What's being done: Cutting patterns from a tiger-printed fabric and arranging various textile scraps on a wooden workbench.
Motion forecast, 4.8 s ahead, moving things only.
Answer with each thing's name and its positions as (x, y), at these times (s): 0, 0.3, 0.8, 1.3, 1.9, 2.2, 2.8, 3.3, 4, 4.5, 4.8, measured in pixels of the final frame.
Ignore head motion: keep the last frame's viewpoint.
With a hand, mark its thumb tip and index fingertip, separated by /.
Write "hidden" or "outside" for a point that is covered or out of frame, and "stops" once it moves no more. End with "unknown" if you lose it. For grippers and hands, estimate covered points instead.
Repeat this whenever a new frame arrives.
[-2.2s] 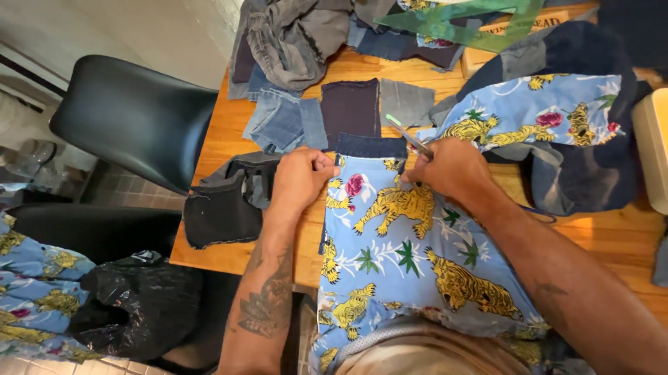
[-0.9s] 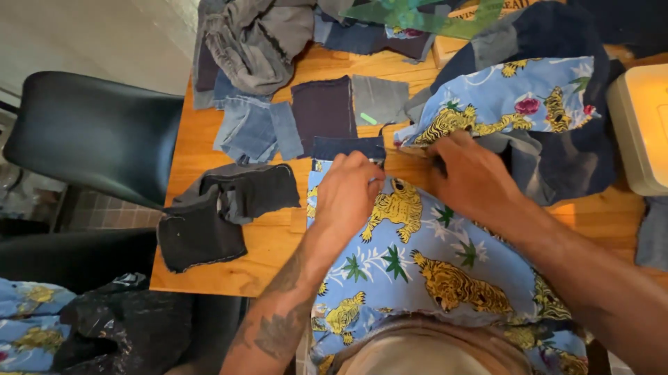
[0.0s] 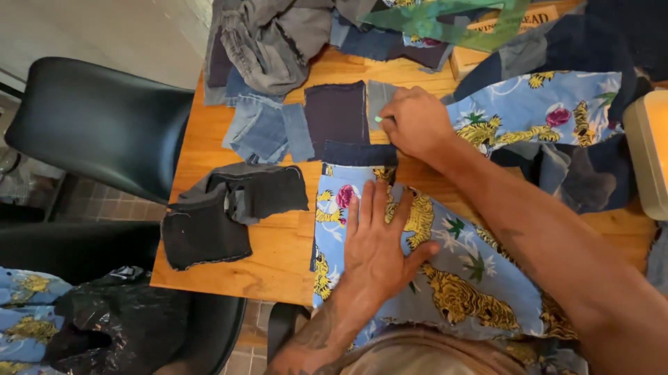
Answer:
small green chalk: (379, 119) (387, 139) (404, 182) (397, 172) (397, 173) (395, 180) (403, 167) (328, 197) (315, 191) stops
large blue tiger-print fabric: (433, 260) (435, 260) (433, 258) (434, 255) (435, 257) (434, 257) (419, 267) (392, 282) (382, 281) stops
left hand: (442, 245)/(408, 192) (442, 247)/(408, 190) (444, 247)/(408, 188) (446, 246)/(410, 184) (446, 246)/(411, 186) (445, 246)/(410, 186) (356, 224)/(348, 200) (321, 288)/(309, 284) (305, 281)/(306, 287) (302, 286)/(310, 275) (308, 278)/(308, 272)
right hand: (381, 124)/(386, 121) (382, 119)/(395, 119) (407, 182)/(401, 174) (401, 172)/(399, 167) (399, 175)/(400, 170) (399, 180)/(398, 175) (412, 165)/(408, 161) (344, 199)/(328, 199) (315, 216)/(314, 194) stops

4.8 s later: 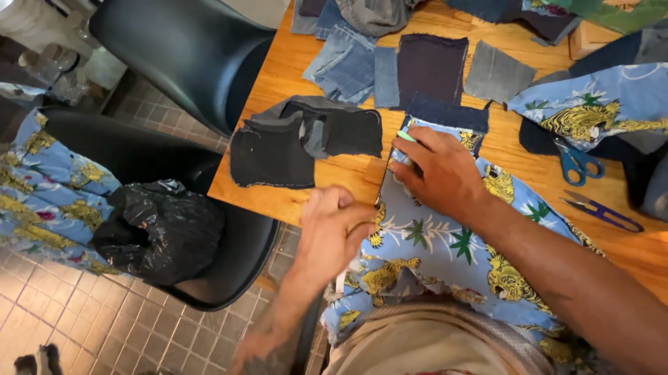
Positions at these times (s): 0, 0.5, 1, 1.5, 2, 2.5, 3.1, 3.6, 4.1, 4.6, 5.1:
small green chalk: (406, 136) (403, 140) (369, 223) (371, 218) (360, 236) (353, 251) (363, 247) (455, 152) hidden hidden hidden
large blue tiger-print fabric: (454, 242) (452, 242) (454, 256) (457, 261) (450, 264) (446, 266) (445, 266) (449, 248) (470, 254) (472, 250) (476, 253)
left hand: (375, 222)/(376, 216) (372, 227)/(378, 209) (371, 235)/(375, 209) (371, 243)/(372, 207) (371, 244)/(376, 206) (372, 241)/(380, 205) (372, 242)/(380, 206) (372, 243)/(380, 208) (375, 242)/(380, 196) (415, 162)/(413, 139) (416, 160)/(412, 134)
right hand: (389, 165)/(395, 142) (406, 154)/(395, 147) (380, 223)/(375, 218) (377, 230)/(384, 230) (374, 233)/(380, 231) (371, 241)/(372, 241) (376, 239)/(376, 240) (476, 149)/(475, 140) (587, 259)/(608, 243) (598, 223)/(603, 201) (597, 107)/(601, 112)

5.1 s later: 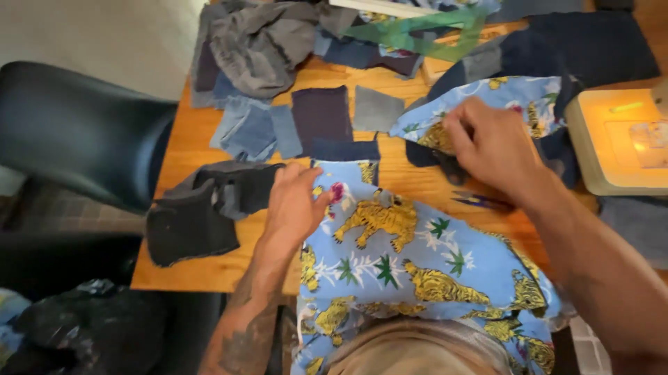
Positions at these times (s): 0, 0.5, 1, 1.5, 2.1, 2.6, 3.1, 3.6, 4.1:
large blue tiger-print fabric: (402, 266) (403, 260) (421, 269) (417, 263) (417, 227) (339, 255) (366, 245) (329, 118) (431, 175)
denim-bordered tiger patch: (345, 152) (345, 152) (345, 152) (332, 207) (383, 68) (399, 64) stops
left hand: (329, 196)/(320, 174) (330, 193)/(321, 186) (375, 246)/(358, 231) (343, 264)/(347, 277) (354, 211)/(313, 220) (160, 214)/(164, 200) (362, 179)/(356, 171) outside (410, 183)/(437, 138)
right hand: (444, 123)/(450, 126) (400, 96)/(402, 88) (371, 202)/(373, 210) (345, 185)/(360, 142) (396, 73)/(426, 57) (511, 184)/(517, 187) (440, 193)/(437, 187) (370, 312)/(374, 268) (470, 179)/(451, 182)

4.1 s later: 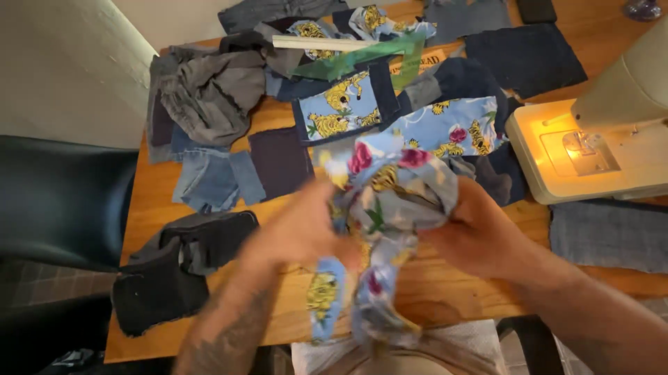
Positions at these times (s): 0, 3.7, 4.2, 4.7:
large blue tiger-print fabric: (381, 214) (503, 36) stops
tapered tiger-print fabric piece: (444, 127) outside outside outside
left hand: (357, 231)/(376, 184) outside unknown

